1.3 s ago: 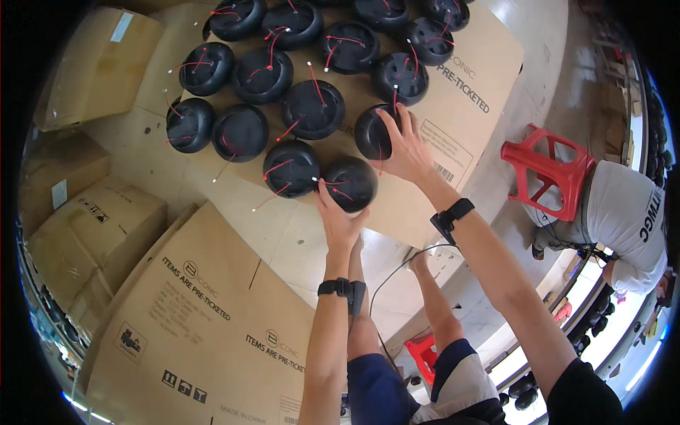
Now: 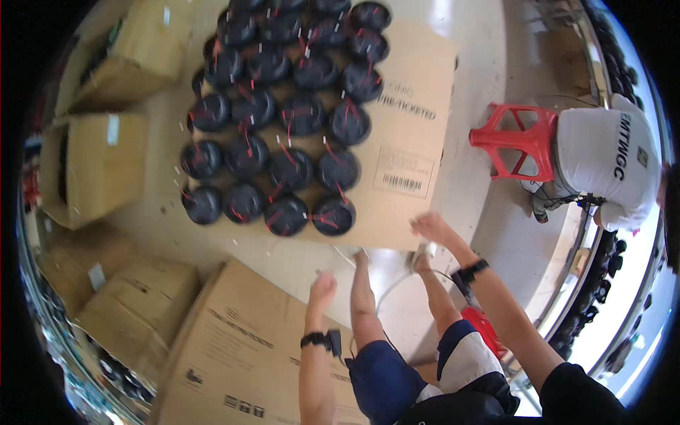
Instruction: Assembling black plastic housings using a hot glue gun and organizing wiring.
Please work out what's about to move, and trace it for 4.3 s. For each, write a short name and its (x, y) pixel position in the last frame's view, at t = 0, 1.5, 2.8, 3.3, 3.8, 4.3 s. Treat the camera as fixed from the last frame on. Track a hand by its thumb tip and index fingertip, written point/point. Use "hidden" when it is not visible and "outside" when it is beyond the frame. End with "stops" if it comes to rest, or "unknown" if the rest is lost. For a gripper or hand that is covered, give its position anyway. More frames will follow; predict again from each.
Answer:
left hand: (334, 283)/(330, 275) (498, 325)/(493, 322) (511, 367)/(522, 362) (505, 360)/(523, 358) stops
right hand: (411, 227)/(417, 232) (425, 388)/(415, 386) (416, 420)/(418, 416) (409, 424)/(409, 421) (405, 417)/(405, 414) (414, 412)/(413, 409)

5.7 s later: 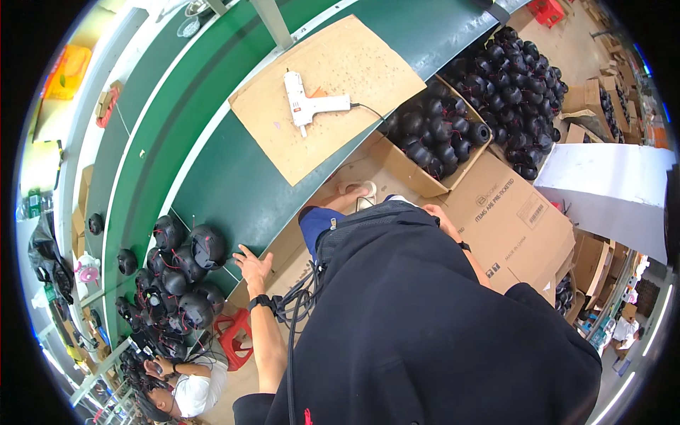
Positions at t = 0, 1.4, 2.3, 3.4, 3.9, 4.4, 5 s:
bundle of white plastic straps: hidden hidden hidden (455, 287) (400, 336) (392, 339) (438, 270)
left hand: (270, 256)/(238, 245) (361, 178)/(357, 162) (362, 223)/(359, 225) (389, 285)/(392, 288) (388, 202)/(393, 189) (335, 279)/(327, 277) (412, 307)/(402, 307)
right hand: (422, 209)/(422, 213) (385, 287)/(382, 286) (401, 303)/(398, 299) (454, 292)/(443, 302) (405, 344)/(401, 345) (395, 351)/(389, 353) (416, 289)/(400, 299)

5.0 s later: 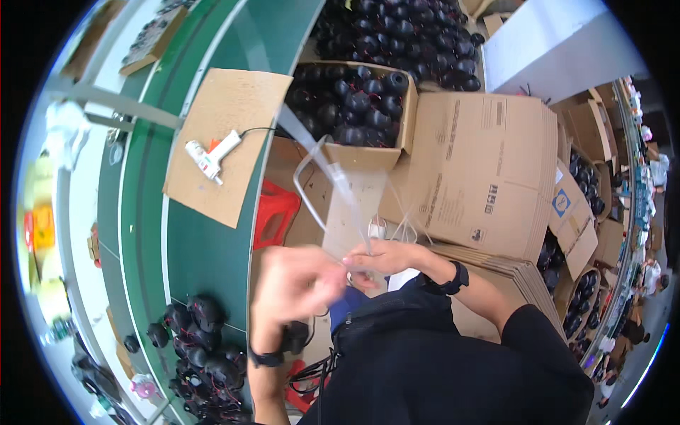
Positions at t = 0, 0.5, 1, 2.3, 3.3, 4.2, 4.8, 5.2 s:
bundle of white plastic straps: (356, 223) (365, 224) (316, 294) (354, 119) (307, 294) (278, 265) (338, 344) (298, 268)
left hand: (325, 275)/(319, 280) (223, 301)/(202, 280) (342, 313)/(335, 268) (343, 272)/(345, 253) (146, 364)/(146, 364) (340, 328)/(324, 339) (316, 337)/(290, 349) (337, 323)/(326, 335)
right hand: (354, 256)/(352, 274) (378, 246)/(404, 251) (328, 314)/(334, 298) (387, 40)/(403, 84) (350, 239)/(345, 235) (301, 240)/(305, 231) (354, 316)/(357, 308) (314, 253)/(323, 250)

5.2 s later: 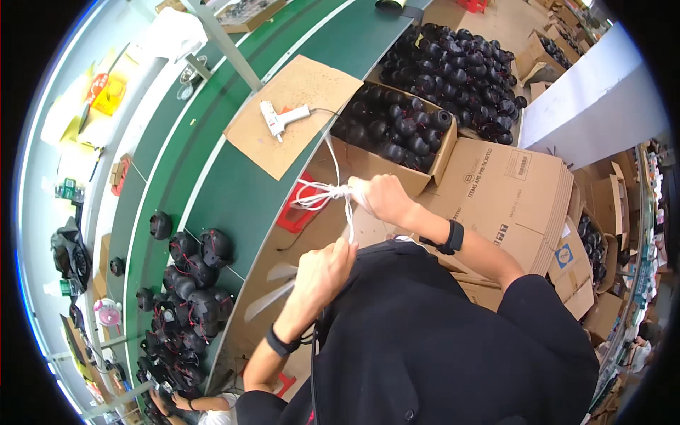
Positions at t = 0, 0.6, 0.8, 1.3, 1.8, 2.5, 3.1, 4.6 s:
bundle of white plastic straps: (340, 192) (343, 183) (349, 219) (354, 232) (353, 194) (390, 142) (352, 159) (333, 188)
left hand: (355, 246)/(340, 259) (342, 230)/(338, 242) (338, 247)/(322, 254) (345, 218)/(349, 237) (366, 250)/(359, 248) (311, 241)/(309, 213) (318, 187)/(325, 191) (288, 218)/(289, 227)
right hand: (354, 190)/(361, 192) (363, 188)/(361, 189) (367, 215)/(370, 215) (361, 230)/(363, 228) (357, 197)/(345, 201) (389, 138)/(376, 137) (355, 162)/(340, 160) (338, 198)/(326, 184)

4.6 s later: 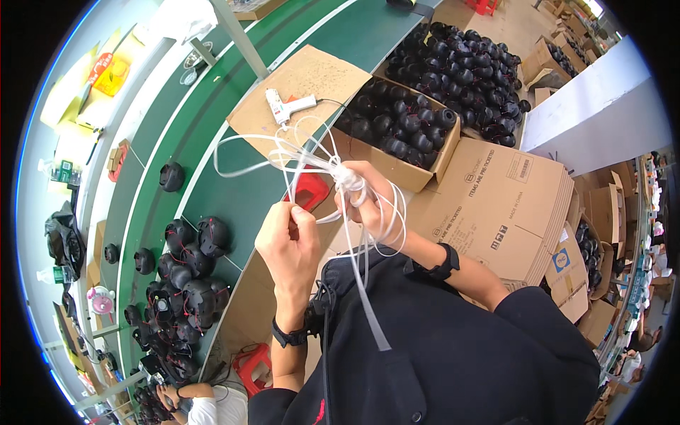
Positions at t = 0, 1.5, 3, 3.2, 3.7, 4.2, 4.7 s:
bundle of white plastic straps: (346, 178) (352, 171) (356, 167) (350, 170) (335, 194) (329, 216) (324, 208)
left hand: (299, 208)/(299, 217) (312, 223)/(309, 232) (311, 227)/(308, 239) (310, 230)/(306, 242) (297, 228)/(292, 240) (296, 221)/(294, 215) (305, 208)/(303, 191)
right hand: (351, 190)/(339, 174) (350, 172)/(339, 168) (357, 173)/(349, 163) (353, 179)/(348, 164) (352, 201)/(337, 183) (350, 221)/(328, 207) (353, 221)/(334, 197)

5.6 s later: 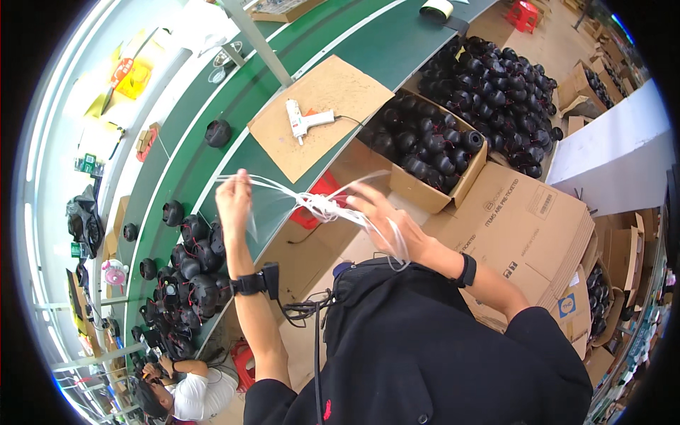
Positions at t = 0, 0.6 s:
bundle of white plastic straps: (322, 207) (316, 155)
left hand: (244, 171)/(251, 185) (237, 132)/(246, 138)
right hand: (367, 226)/(351, 204) (351, 165)/(347, 169)

